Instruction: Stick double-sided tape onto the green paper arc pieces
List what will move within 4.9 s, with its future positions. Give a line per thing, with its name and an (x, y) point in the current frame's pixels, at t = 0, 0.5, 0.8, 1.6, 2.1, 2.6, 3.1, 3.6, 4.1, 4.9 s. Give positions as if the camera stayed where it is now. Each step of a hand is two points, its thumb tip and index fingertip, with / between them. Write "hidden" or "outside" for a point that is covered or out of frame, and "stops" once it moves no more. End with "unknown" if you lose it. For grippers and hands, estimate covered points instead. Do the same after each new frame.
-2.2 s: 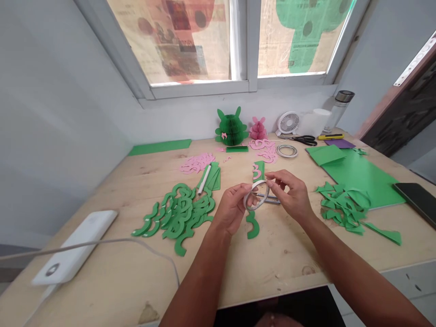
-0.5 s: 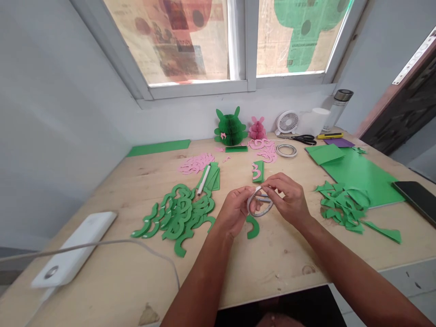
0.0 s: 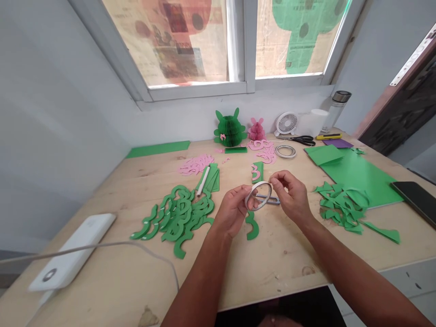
white double-sided tape roll: (259, 195) (257, 197) (258, 196) (241, 180) (256, 185) (256, 185) stops
left hand: (253, 187)/(257, 194) (255, 188)/(258, 196) (254, 187)/(258, 195) (253, 189)/(256, 190) (265, 197)/(266, 198) (261, 194)/(264, 193) (259, 192)/(264, 195) (258, 193)/(262, 198) (261, 192)/(265, 191) (257, 194)/(261, 198)
right hand: (272, 180)/(270, 184) (268, 187)/(262, 188) (271, 184)/(268, 188) (263, 197)/(264, 207) (267, 180)/(267, 188) (267, 183)/(266, 189) (265, 185)/(263, 189) stops

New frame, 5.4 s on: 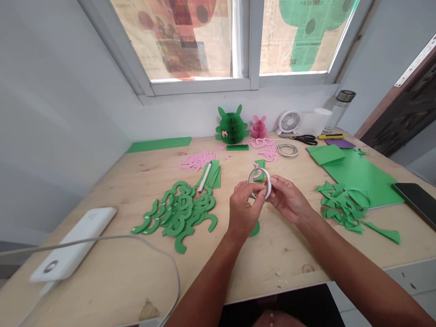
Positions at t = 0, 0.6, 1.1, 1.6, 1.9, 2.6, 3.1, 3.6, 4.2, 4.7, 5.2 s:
white double-sided tape roll: (260, 183) (260, 184) (259, 185) (265, 179) (265, 182) (264, 180) (262, 181) (256, 181) (258, 178) (258, 178) (263, 174)
left hand: (264, 191)/(268, 195) (264, 191)/(267, 195) (258, 191)/(262, 198) (264, 197)/(263, 205) (248, 182)/(245, 172) (250, 181)/(248, 173) (248, 181)/(246, 171) (240, 177)/(236, 169) (263, 189)/(266, 190) (263, 190)/(263, 194) (259, 188)/(261, 191)
right hand: (270, 179)/(268, 184) (269, 181)/(266, 184) (266, 182)/(265, 187) (279, 175)/(275, 179) (281, 175)/(277, 182) (279, 172)/(276, 178) (279, 172)/(275, 177) (273, 178)/(268, 180) (269, 181)/(267, 182) (265, 183)/(265, 186) (274, 176)/(271, 180)

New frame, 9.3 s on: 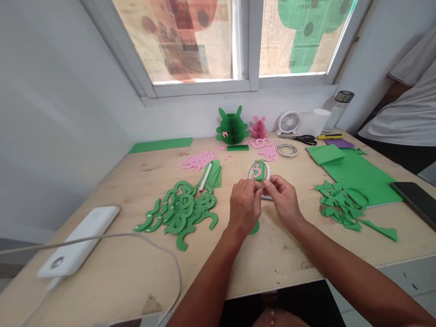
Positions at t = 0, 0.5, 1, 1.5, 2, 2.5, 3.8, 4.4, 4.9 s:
white double-sided tape roll: (259, 175) (258, 171) (256, 172) (250, 179) (224, 180) (230, 183) (232, 184) (239, 185) (252, 186)
small blue-handled thread snips: (268, 197) (268, 197) (268, 197) (268, 197) (268, 197) (268, 197) (256, 188) (257, 186) (270, 173)
left hand: (260, 190)/(261, 194) (263, 187)/(260, 187) (250, 179)/(242, 171) (241, 182)/(239, 171) (235, 178)/(233, 176) (239, 180)/(238, 179) (240, 179)/(237, 178) (241, 181)/(238, 178) (246, 181)/(245, 178)
right hand: (264, 181)/(264, 184) (266, 180)/(264, 181) (269, 179)/(265, 180) (280, 170)/(275, 174) (278, 171)/(276, 171) (284, 168)/(283, 164) (255, 197)/(255, 193) (256, 194)/(257, 194) (270, 178)/(266, 182)

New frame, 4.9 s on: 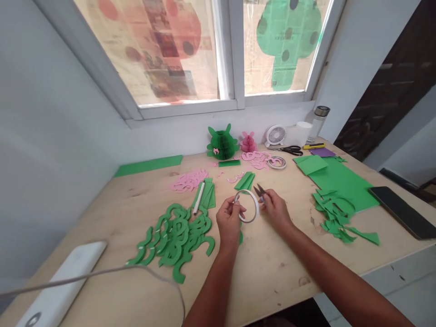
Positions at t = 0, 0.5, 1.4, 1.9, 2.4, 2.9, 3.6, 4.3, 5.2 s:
white double-sided tape roll: (247, 206) (252, 206) (254, 200) (248, 197) (246, 197) (246, 199) (241, 199) stops
small blue-handled thread snips: (262, 195) (261, 195) (269, 188) (274, 188) (270, 194) (269, 196) (269, 192) (251, 198) (251, 200)
left hand: (240, 202)/(239, 198) (246, 197)/(243, 193) (249, 205)/(249, 204) (248, 205)/(246, 205) (249, 208)/(250, 206) (252, 209)/(254, 209) (247, 206)/(249, 204) (242, 204)/(244, 202) (242, 205)/(245, 202)
right hand: (263, 195)/(259, 199) (256, 197)/(255, 192) (259, 192)/(263, 184) (265, 190)/(265, 190) (257, 200)/(257, 199) (258, 199)/(261, 202) (261, 196)/(260, 193) (254, 201)/(251, 206) (253, 200)/(250, 211)

